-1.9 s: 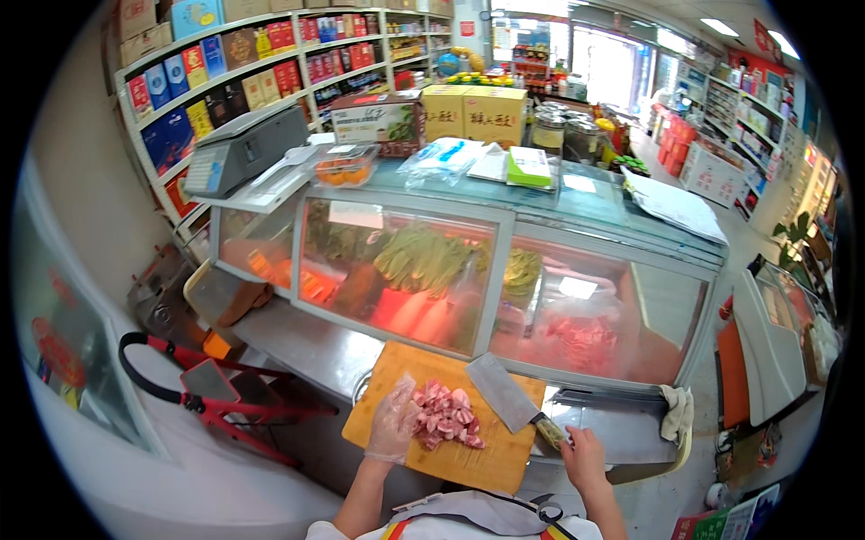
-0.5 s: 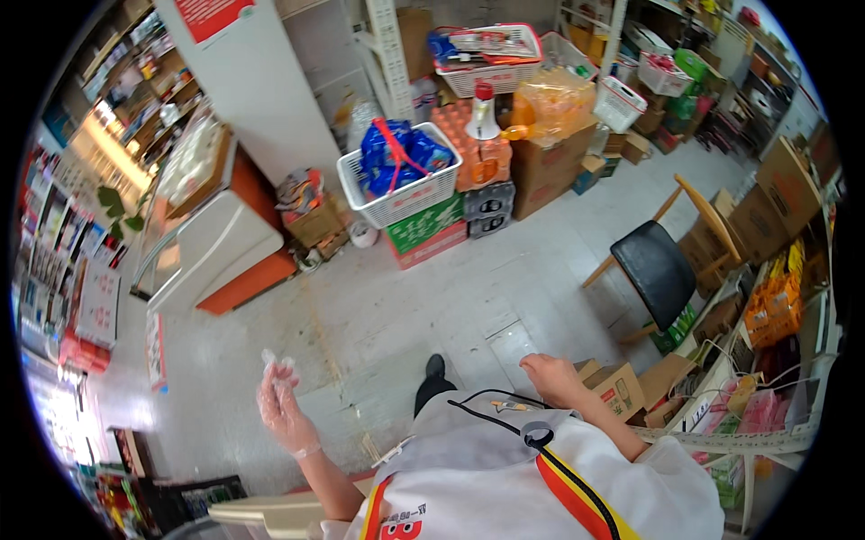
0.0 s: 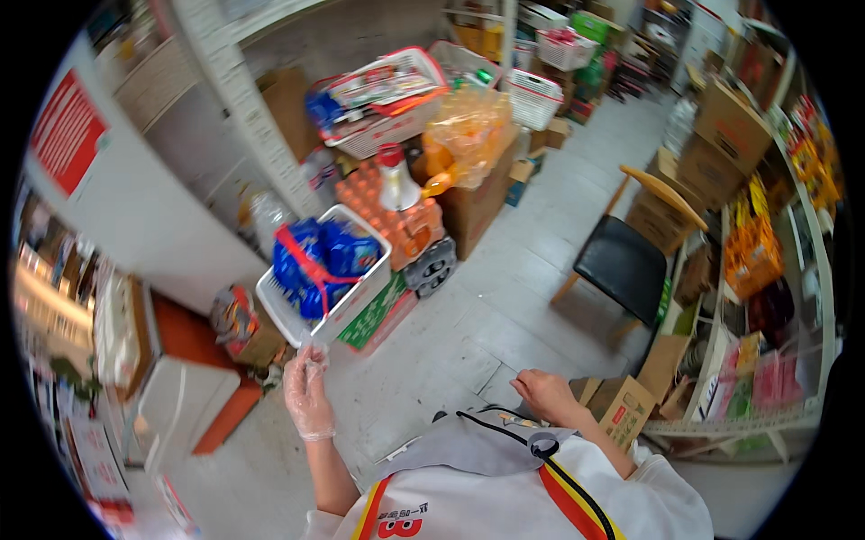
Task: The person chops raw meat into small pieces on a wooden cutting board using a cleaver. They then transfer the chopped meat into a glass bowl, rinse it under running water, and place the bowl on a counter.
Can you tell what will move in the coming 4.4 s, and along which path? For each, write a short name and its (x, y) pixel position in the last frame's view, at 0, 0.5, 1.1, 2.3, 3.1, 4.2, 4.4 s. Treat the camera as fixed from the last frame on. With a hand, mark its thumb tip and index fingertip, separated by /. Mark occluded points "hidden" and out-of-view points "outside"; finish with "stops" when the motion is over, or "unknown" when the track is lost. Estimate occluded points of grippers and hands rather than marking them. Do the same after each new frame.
left hand: (314, 366)/(311, 347) (466, 174)/(467, 162) (533, 78)/(534, 75) (619, 46)/(620, 45) (640, 47)/(641, 46) (686, 59)/(687, 60) (697, 63)/(699, 64)
right hand: (517, 385)/(526, 386) (595, 258)/(601, 265) (601, 148)/(605, 154) (654, 128)/(653, 133) (671, 94)/(667, 97) (717, 98)/(718, 102) (743, 108)/(744, 114)

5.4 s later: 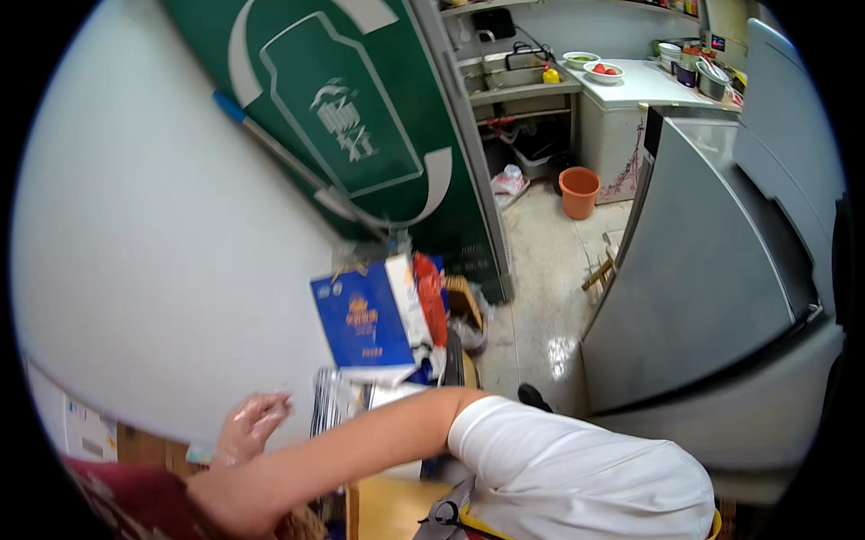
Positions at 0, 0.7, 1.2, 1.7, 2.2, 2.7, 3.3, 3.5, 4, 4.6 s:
clear glass bowl: hidden hidden hidden hidden (684, 68) (684, 68) (684, 68) (684, 68) (681, 71) (663, 55)
tree-patterned door curtain: (128, 502) hidden hidden hidden hidden hidden hidden hidden hidden (531, 407)
left hand: (282, 416)/(288, 404) (513, 171)/(518, 165) (510, 156)/(509, 154) (537, 92)/(535, 91) (637, 82)/(640, 81) (680, 89)/(682, 89) (701, 88)/(703, 87) (695, 83)/(695, 82) (670, 84)/(665, 84) (679, 98)/(673, 97)
right hand: outside/(215, 535) (428, 97)/(421, 97) (517, 53)/(513, 46) (601, 90)/(600, 93) (678, 104)/(680, 107) (714, 115)/(714, 119) (719, 90)/(719, 92) (708, 75)/(708, 69) (684, 71)/(683, 69) (672, 63)/(671, 62)

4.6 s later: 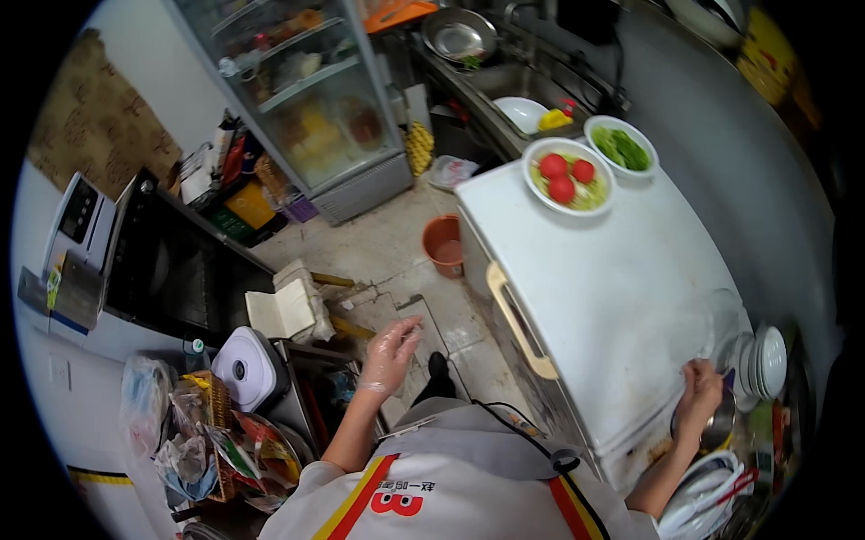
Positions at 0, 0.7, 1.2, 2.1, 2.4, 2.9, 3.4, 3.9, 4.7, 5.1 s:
clear glass bowl: (707, 332) (363, 196) (281, 150) (146, 214) (125, 202) (133, 127) hidden hidden (90, 338) (89, 411)
tree-patterned door curtain: (95, 119) (95, 119) (95, 119) (95, 119) (127, 166) (157, 141) hidden hidden hidden hidden
left hand: (415, 336)/(417, 319) (275, 256)/(273, 250) (238, 197)/(235, 197) (186, 202)/(181, 204) (169, 220)/(165, 224) (143, 235)/(141, 237) (127, 277)/(126, 280) (123, 297)/(124, 300) (104, 374)/(106, 378) (115, 407)/(118, 410)
right hand: (687, 369)/(691, 367) (372, 219)/(378, 215) (289, 153)/(292, 149) (150, 210)/(150, 207) (128, 195)/(129, 194) (137, 127)/(137, 126) (135, 137)/(138, 134) (123, 165)/(125, 163) (88, 330)/(89, 330) (87, 402)/(86, 400)

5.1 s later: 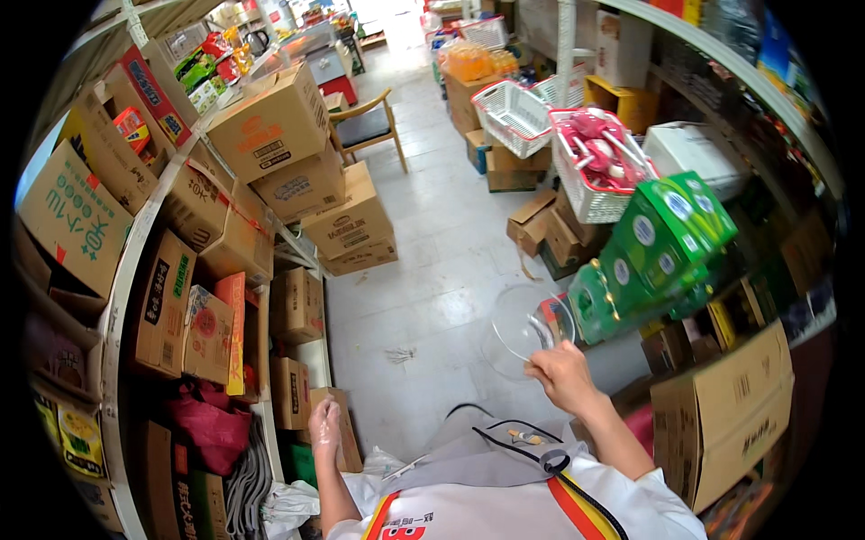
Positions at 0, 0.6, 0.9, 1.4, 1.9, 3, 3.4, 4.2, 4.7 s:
clear glass bowl: (528, 328) (465, 105) (451, 74) (414, 38) (398, 27) (327, 33) (309, 38) (291, 50) (291, 49)
left hand: (336, 403)/(335, 396) (389, 179)/(388, 175) (394, 114)/(393, 112) (356, 97)/(354, 99) (372, 52)/(370, 53) (315, 57)/(313, 59) (299, 65)/(296, 66) (295, 64)/(291, 61) (290, 64)/(290, 63)
right hand: (535, 368)/(539, 372) (481, 147)/(482, 144) (461, 103)/(464, 101) (427, 54)/(429, 52) (409, 38)/(411, 36) (334, 38)/(334, 38) (315, 43)/(315, 43) (300, 53)/(299, 52) (306, 56)/(308, 57)

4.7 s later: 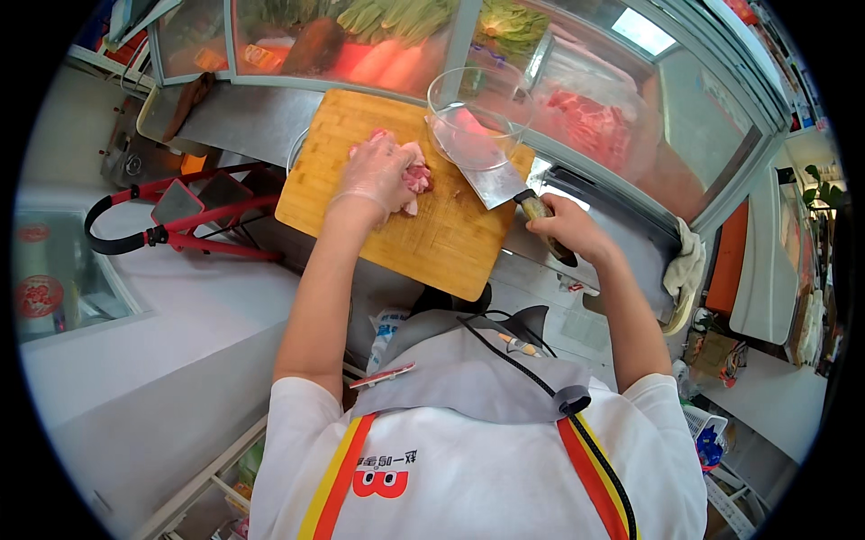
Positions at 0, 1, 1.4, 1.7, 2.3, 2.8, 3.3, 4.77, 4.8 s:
steel cleaver: (497, 180) (487, 248) (454, 233) (427, 233) (549, 158) (569, 127) (454, 182) (577, 131) (581, 133)
chopped raw meat pieces: (401, 173) (410, 173) (405, 163) (400, 156) (498, 81) (494, 132) stops
left hand: (411, 181)/(413, 159) (416, 211)/(389, 145) (417, 188)/(392, 138) (389, 176)/(370, 152) (494, 82)/(472, 60) (425, 99)/(418, 81) (403, 137)/(386, 119) (515, 86)/(514, 77) (519, 88)/(519, 78)
right hand: (532, 225)/(535, 213) (504, 328)/(517, 312) (465, 309)/(477, 291) (440, 302)/(450, 283) (565, 260)/(583, 227) (596, 253)/(614, 218) (477, 255)/(485, 229) (579, 246)/(600, 220) (582, 248)/(602, 222)

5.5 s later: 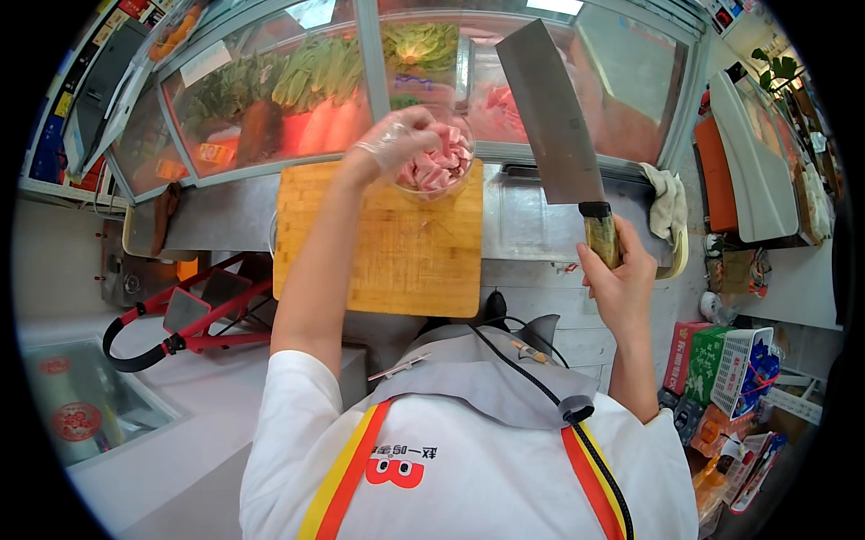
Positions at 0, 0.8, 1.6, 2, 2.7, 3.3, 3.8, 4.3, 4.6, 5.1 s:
steel cleaver: (558, 128) (518, 119) (363, 246) (363, 246) hidden hidden hidden hidden hidden hidden
clear glass bowl: (432, 153) (432, 153) (432, 153) (451, 161) (728, 327) (772, 431) (700, 520) outside outside outside
chopped raw meat pieces: (437, 159) (437, 159) (437, 159) (446, 166) (704, 306) (763, 414) (693, 512) outside outside outside
left hand: (442, 141)/(442, 137) (412, 138)/(406, 130) (252, 216)/(261, 221) (328, 184)/(338, 179) (733, 244)/(732, 250) unknown
right hand: (581, 247)/(595, 217) (554, 245)/(565, 211) (442, 239)/(451, 213) (470, 173)/(464, 173) (716, 358)/(726, 324) (760, 435)/(752, 433) (690, 531)/(678, 530) outside outside outside

